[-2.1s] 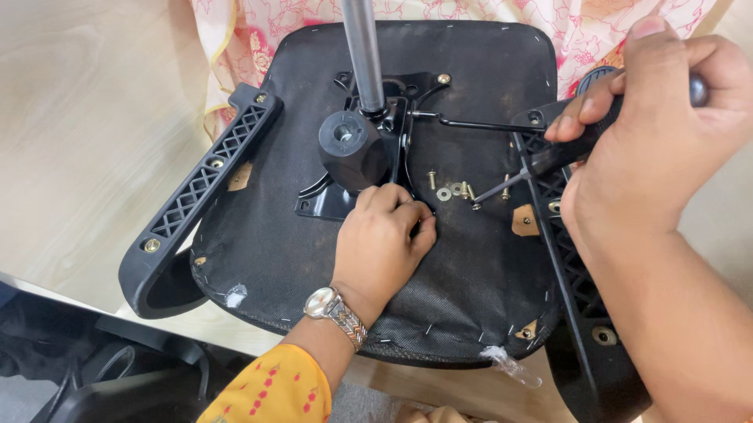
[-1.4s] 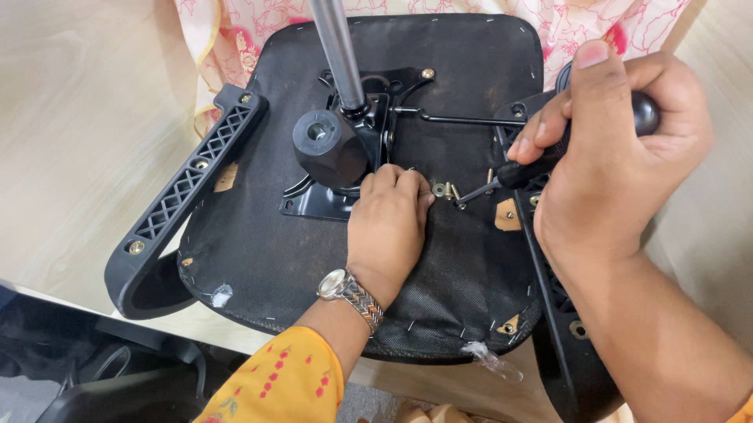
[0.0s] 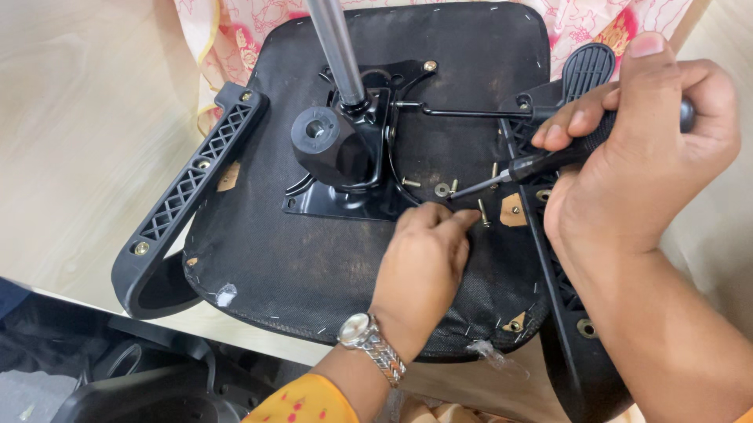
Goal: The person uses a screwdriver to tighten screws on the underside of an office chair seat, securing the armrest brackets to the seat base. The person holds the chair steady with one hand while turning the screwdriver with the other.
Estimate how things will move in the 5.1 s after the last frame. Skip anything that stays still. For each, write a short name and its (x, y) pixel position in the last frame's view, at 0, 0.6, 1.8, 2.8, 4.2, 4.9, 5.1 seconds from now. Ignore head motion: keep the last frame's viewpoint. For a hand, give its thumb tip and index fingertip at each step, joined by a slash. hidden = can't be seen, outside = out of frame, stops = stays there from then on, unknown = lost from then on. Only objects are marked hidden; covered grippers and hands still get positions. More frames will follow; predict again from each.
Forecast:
black-handled screwdriver: (565, 154) (587, 150) (592, 162) (555, 114) (686, 119) (732, 108) (728, 108)
long brass screw: (482, 213) (468, 212) (468, 195) hidden (511, 190) (531, 193) (529, 194)
left hand: (463, 233)/(477, 210) (471, 245)/(477, 221) (435, 197)/(434, 190) (472, 198)/(468, 192) (509, 179)/(520, 182) (529, 188)/(533, 188) (530, 191)/(526, 185)
right hand: (648, 55)/(636, 113) (687, 53)/(662, 115) (664, 61)/(642, 134) (547, 77)/(575, 52) (752, 33)/outside outside outside

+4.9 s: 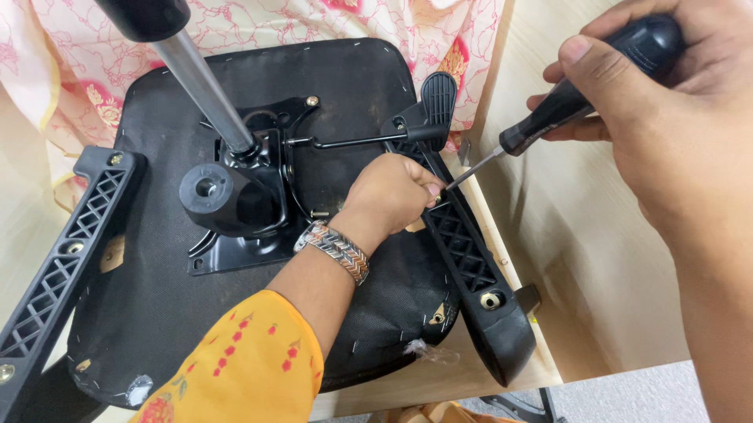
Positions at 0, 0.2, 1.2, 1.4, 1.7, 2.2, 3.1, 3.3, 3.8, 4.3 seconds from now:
black-handled screwdriver: (558, 108) (555, 108) (501, 120) (503, 117) (490, 117) (426, 113) (476, 99) (456, 98) (456, 109) (443, 114)
left hand: (435, 194)/(438, 193) (437, 196)/(432, 191) (361, 190)/(370, 185) (384, 190)/(381, 178) (432, 209)/(431, 193) (429, 214)/(425, 195) (432, 215)/(430, 197) (431, 215)/(429, 197) (431, 207)/(424, 199) (435, 207)/(425, 203)
right hand: (581, 43)/(584, 40) (576, 43)/(591, 33) (497, 72)/(517, 62) (498, 72)/(517, 57) (480, 76)/(504, 55) (408, 74)/(385, 27) (443, 41)/(473, 4) (447, 55)/outside (412, 75)/(458, 42) (404, 71)/(412, 55)

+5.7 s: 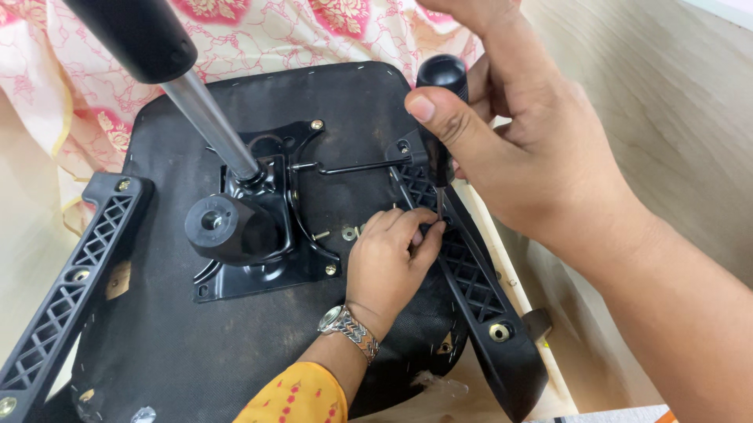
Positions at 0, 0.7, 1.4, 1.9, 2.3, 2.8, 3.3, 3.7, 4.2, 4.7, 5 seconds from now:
black-handled screwdriver: (440, 143) (453, 137) (450, 132) (443, 132) (444, 135) (440, 140) (450, 136) (438, 153) (432, 168) (433, 145) (454, 134)
left hand: (439, 228)/(432, 225) (440, 233)/(437, 215) (439, 231)/(437, 217) (438, 233)/(435, 219) (436, 232)/(434, 219) (421, 232)/(431, 217) (438, 232)/(435, 219) stops
right hand: (409, 101)/(425, 7) (417, 99)/(434, 65) (440, 104)/(447, 54) (427, 121)/(433, 53) (452, 117)/(440, 56) (440, 104)/(414, 65) (420, 121)/(454, 50) (422, 134)/(402, 84) (414, 160)/(448, 114) (412, 138)/(413, 95) (431, 100)/(492, 62)

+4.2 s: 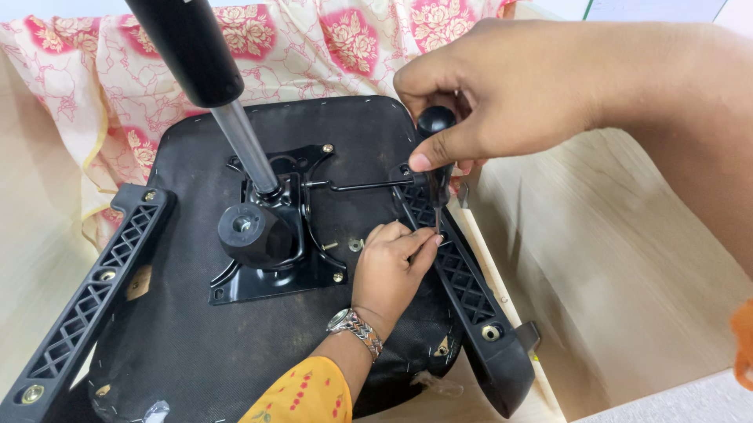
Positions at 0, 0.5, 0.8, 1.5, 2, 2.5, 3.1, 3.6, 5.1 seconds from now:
black-handled screwdriver: (438, 174) (438, 156) (453, 151) (455, 149) (457, 148) (441, 159) (480, 166) (468, 151) (471, 154)
long brass screw: (440, 240) (439, 238) (439, 237) (433, 237) (428, 237) (431, 237) (458, 231) (442, 225) hidden
left hand: (437, 241)/(435, 233) (439, 240)/(435, 232) (438, 241)/(434, 231) (427, 238)/(428, 229) (425, 237)/(428, 225) (431, 240)/(433, 224) (449, 236)/(449, 223) (439, 235)/(444, 219) (437, 235)/(435, 220)
right hand: (423, 166)/(451, 129) (421, 149)/(421, 116) (434, 122)/(484, 93) unknown

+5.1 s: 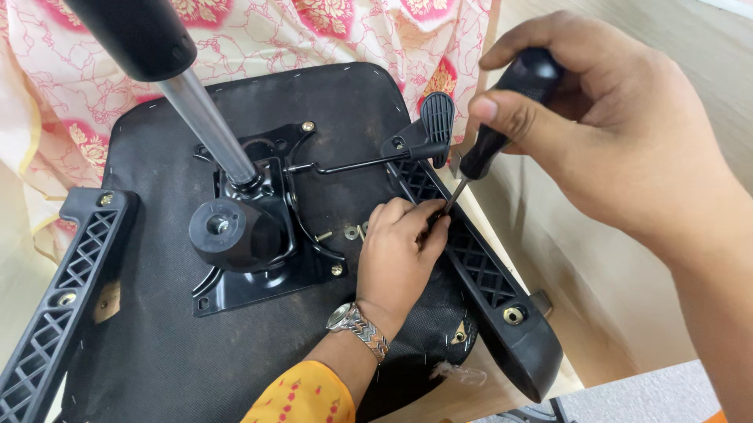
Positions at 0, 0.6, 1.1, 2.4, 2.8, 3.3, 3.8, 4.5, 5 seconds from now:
black-handled screwdriver: (494, 133) (495, 134) (494, 139) (504, 142) (494, 140) (495, 139) (494, 142) (501, 163) (504, 146)
long brass screw: hidden (441, 216) (443, 217) (443, 216) (442, 215) (443, 215) hidden hidden (457, 222)
right hand: (486, 114)/(489, 67) (484, 122)/(498, 71) (488, 125)/(480, 90) (489, 110)/(516, 90) (504, 100)/(481, 68) (503, 113)/(477, 69) (487, 121)/(481, 58) (516, 134)/(490, 54) (487, 123)/(516, 74)

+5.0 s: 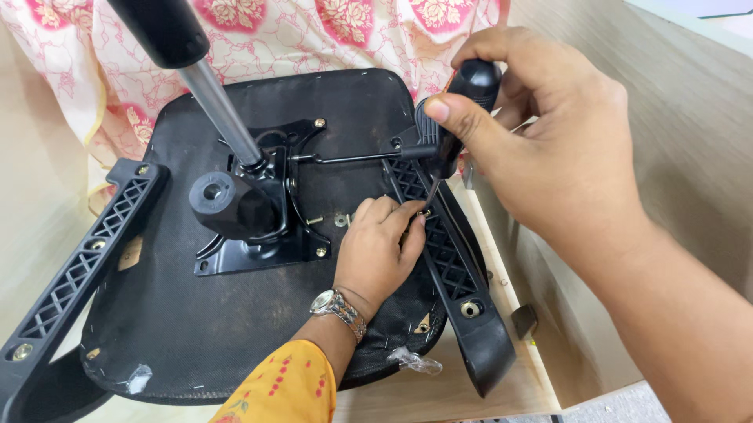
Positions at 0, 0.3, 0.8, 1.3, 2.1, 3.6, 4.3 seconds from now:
black-handled screwdriver: (454, 135) (462, 135) (444, 138) (437, 136) (450, 122) (435, 133) (444, 129)
right hand: (437, 112)/(465, 69) (449, 109)/(470, 62) (439, 130)/(440, 56) (409, 126)/(441, 53) (441, 92)/(473, 42) (434, 125)/(441, 46) (431, 103)/(445, 37)

